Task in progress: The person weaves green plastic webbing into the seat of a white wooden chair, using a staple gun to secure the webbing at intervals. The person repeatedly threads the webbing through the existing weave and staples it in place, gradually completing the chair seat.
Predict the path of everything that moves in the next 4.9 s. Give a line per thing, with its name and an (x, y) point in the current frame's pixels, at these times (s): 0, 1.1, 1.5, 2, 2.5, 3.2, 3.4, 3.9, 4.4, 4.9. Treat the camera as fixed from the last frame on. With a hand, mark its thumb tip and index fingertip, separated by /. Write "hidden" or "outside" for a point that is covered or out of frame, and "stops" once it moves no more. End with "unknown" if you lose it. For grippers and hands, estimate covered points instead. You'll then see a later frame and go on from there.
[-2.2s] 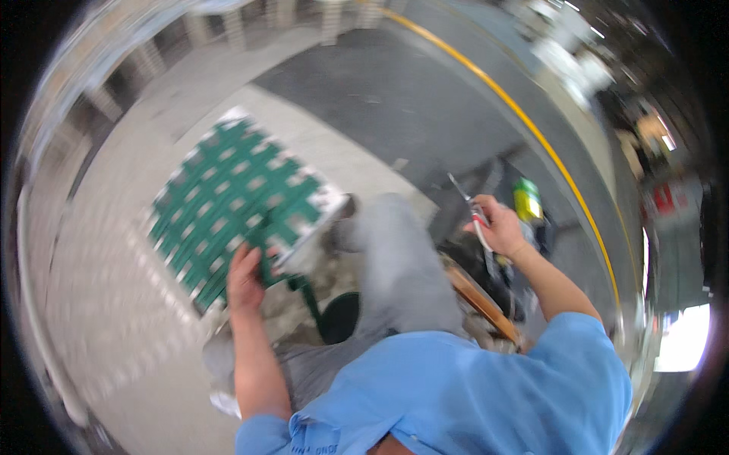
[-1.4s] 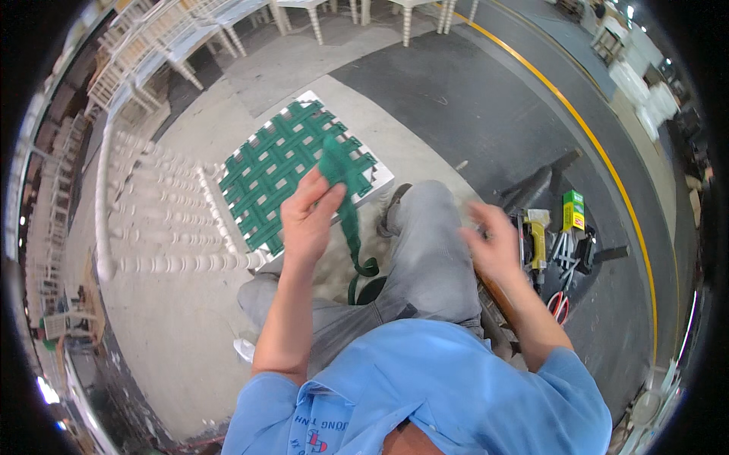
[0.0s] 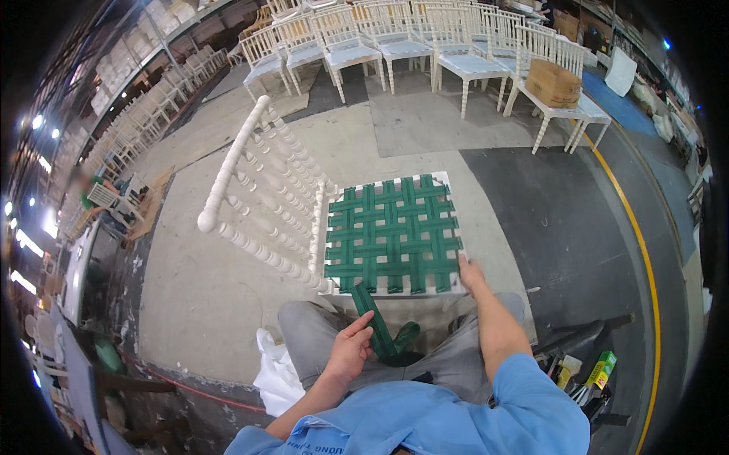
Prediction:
white wooden chair with green woven seat: (370, 237) (326, 210) stops
green webbing strap: (374, 321) (411, 280) (403, 287) (382, 258) (384, 250) (397, 265) (399, 267) (395, 263) (391, 263) (389, 259)
left hand: (369, 329)/(371, 314) (382, 246)/(380, 240) (387, 258)/(382, 257) (377, 249)/(377, 256) (382, 244)/(380, 251) (342, 183)/(343, 188) (347, 203)/(351, 208) (362, 218)/(371, 220) (354, 231)/(356, 228) (353, 224)/(356, 225)
right hand: (457, 254)/(463, 261) (434, 308)/(433, 301) (410, 279)/(413, 269) (394, 245)/(383, 252) (390, 239)/(377, 251) (428, 347)/(434, 336) (441, 339)/(448, 329) (410, 294)/(409, 290) (361, 222)/(359, 217) (361, 220)/(357, 214)

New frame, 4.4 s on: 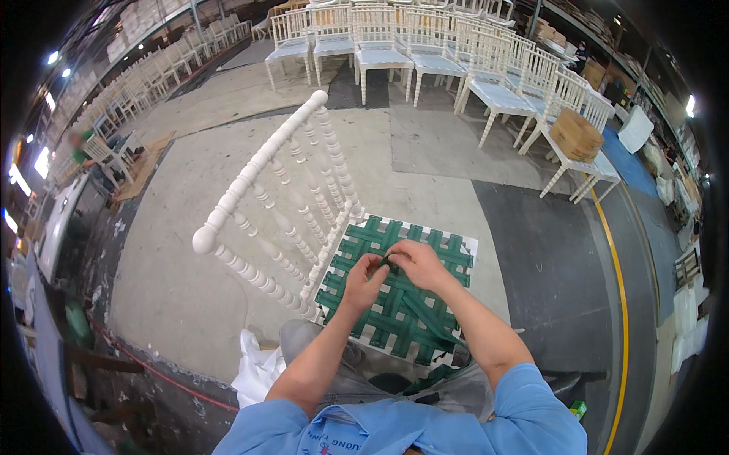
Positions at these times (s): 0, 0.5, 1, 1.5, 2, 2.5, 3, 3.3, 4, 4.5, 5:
green webbing strap: (416, 307) (416, 300) (409, 285) (395, 260) (386, 252) (420, 288) (448, 303) (417, 280) (397, 274) stops
yellow pneumatic staple gun: (540, 417) (540, 417) (540, 417) (540, 417) (540, 417) (540, 417) (534, 421) (547, 415) (396, 210) (379, 216) (374, 215)
left hand: (384, 265)/(385, 262) (384, 258)/(387, 259) (384, 261)/(381, 257) (371, 259)/(368, 253) (371, 245)/(365, 233) (370, 240)/(363, 226) (370, 234)/(363, 217) (370, 240)/(360, 220) (376, 239)/(365, 220) (375, 240)/(365, 222) (370, 234)/(370, 231)
right hand: (394, 259)/(391, 253) (396, 258)/(393, 251) (394, 258)/(391, 253) (378, 229)/(378, 230) (365, 226)/(367, 225) (500, 274)/(497, 275) (535, 417)/(538, 420) (537, 417)/(549, 403) (384, 203)/(388, 207) (364, 210)/(371, 214) (362, 212)/(368, 216)

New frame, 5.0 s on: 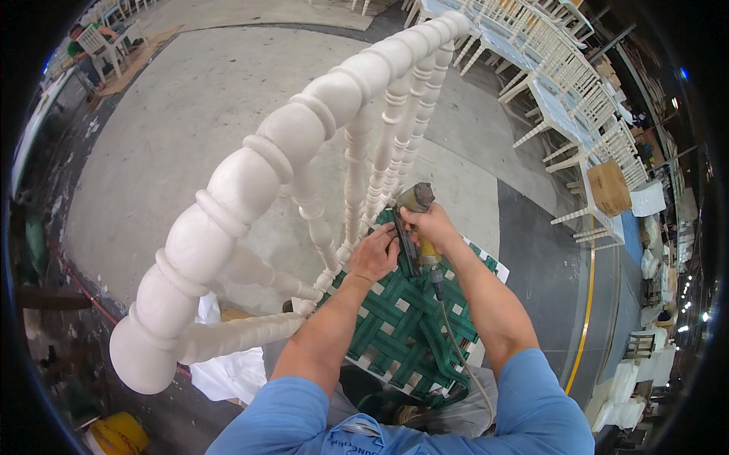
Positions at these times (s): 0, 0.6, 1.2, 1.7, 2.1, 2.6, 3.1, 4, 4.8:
white wooden chair with green woven seat: (387, 305) (387, 305) (387, 305) (387, 305) (387, 305) (384, 245) (388, 241) (379, 236) (379, 236)
green webbing strap: (431, 328) (430, 328) (433, 327) (471, 344) (471, 344) (471, 344) (444, 348) (423, 383) (423, 355)
yellow pneumatic staple gun: (419, 225) (418, 228) (438, 234) (546, 428) outside (488, 447) outside stops
left hand: (398, 239)/(399, 233) (396, 238)/(396, 237) (397, 237)/(398, 238) (387, 214)/(384, 209) (381, 341)/(370, 349) (379, 324)/(379, 321) (376, 309)/(374, 308) (420, 381)/(426, 394) (365, 298)/(351, 306)
right hand: (400, 210)/(405, 216) (398, 216)/(404, 221) (421, 219)/(425, 222) (549, 410)/(546, 410) (517, 451)/(509, 449) (504, 437)/(505, 441) (415, 352)/(434, 335) (408, 318)/(393, 331) (406, 378)/(396, 389)

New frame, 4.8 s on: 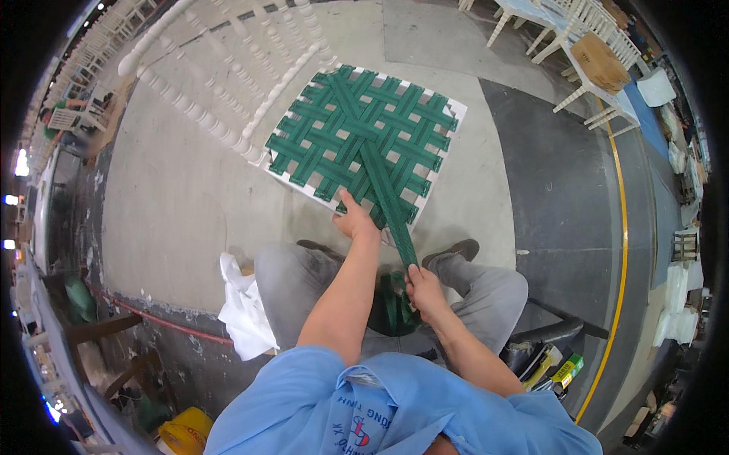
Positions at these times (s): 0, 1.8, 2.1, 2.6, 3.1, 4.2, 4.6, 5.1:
green webbing strap: (390, 205) (390, 209) (390, 207) (382, 205) (380, 203) (363, 201) (364, 207) (358, 207)
yellow pneumatic staple gun: (544, 364) (547, 364) (554, 359) (456, 247) (412, 230) (439, 241) (414, 229) (401, 226)
left hand: (342, 189)/(340, 208) (401, 249)/(383, 260) (405, 244)/(384, 256) (408, 247)/(395, 255) (411, 250)/(400, 254) (395, 221)/(399, 231) (385, 189)/(393, 199) (381, 189)/(391, 197)
right hand: (411, 264)/(405, 281) (538, 367)/(544, 370) (546, 359)/(555, 350) (452, 242)/(456, 240) (400, 222)/(409, 225) (431, 226)/(436, 232) (404, 224)/(413, 227) (395, 227)/(406, 230)

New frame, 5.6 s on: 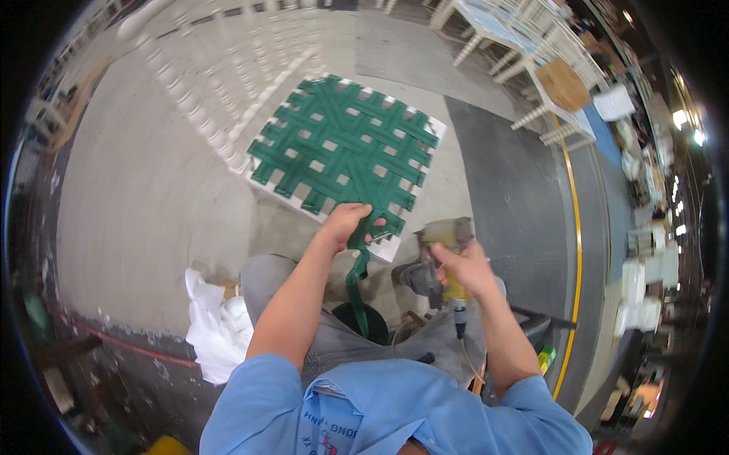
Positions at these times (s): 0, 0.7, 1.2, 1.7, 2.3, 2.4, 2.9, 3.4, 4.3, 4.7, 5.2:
white wooden chair with green woven seat: (330, 142) (330, 142) (330, 142) (330, 142) (330, 142) (330, 142) (330, 142) (330, 142) (330, 142) (330, 159) (351, 146)
green webbing strap: (362, 233) (356, 269) (369, 260) (341, 280) (343, 269) (346, 262) (353, 270) (392, 312) (371, 305) (375, 306) (355, 284)
red-handled scissors: (488, 418) (488, 418) (486, 411) (508, 413) (414, 271) (395, 263) (371, 260) (527, 317) hidden hidden hidden
yellow pneumatic staple gun: (448, 256) (528, 369) (535, 356) stops
left hand: (373, 206)/(380, 212) (374, 246)/(370, 257) (383, 231)/(380, 237) (352, 249)/(355, 250) (344, 251)/(351, 256) (347, 243)/(352, 249) (360, 246)/(362, 249) (396, 298)/(398, 299) (354, 282)/(365, 281) (360, 282)/(369, 282) (335, 275)/(342, 269)
right hand: (436, 248)/(436, 249) (529, 358)/(519, 360) (491, 417)/(493, 420) (513, 412)/(516, 409) (429, 295)/(433, 270) (413, 286)/(414, 262) (391, 272)/(389, 256) (522, 318)/(535, 314) (507, 244)/(513, 232) (412, 140)/(415, 132) (430, 160)/(435, 156)

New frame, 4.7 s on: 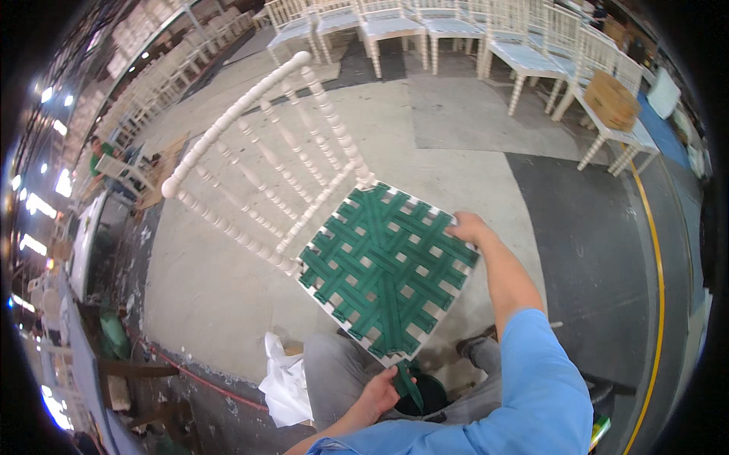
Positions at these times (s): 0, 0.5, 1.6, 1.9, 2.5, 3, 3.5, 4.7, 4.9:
white wooden chair with green woven seat: (374, 256) (394, 241) (425, 261) stops
green webbing strap: (407, 384) (388, 365) (408, 377) (409, 347) (423, 313) (406, 285) (412, 277) (405, 247) (421, 319)
left hand: (395, 364)/(405, 363) (371, 357)/(379, 352) (389, 355)/(403, 342) (372, 265)/(377, 251) (405, 281)/(403, 275) (400, 265)/(399, 266) (403, 268)/(402, 273) (392, 222)/(395, 229) (400, 255)/(407, 257)
right hand: (450, 227)/(456, 216) (472, 244)/(480, 236) (426, 384)/(413, 374) (443, 410)/(439, 407) (448, 344)/(456, 325) (422, 278)/(399, 284) (433, 269)/(400, 277) (438, 325)/(445, 307) (418, 279)/(419, 260)

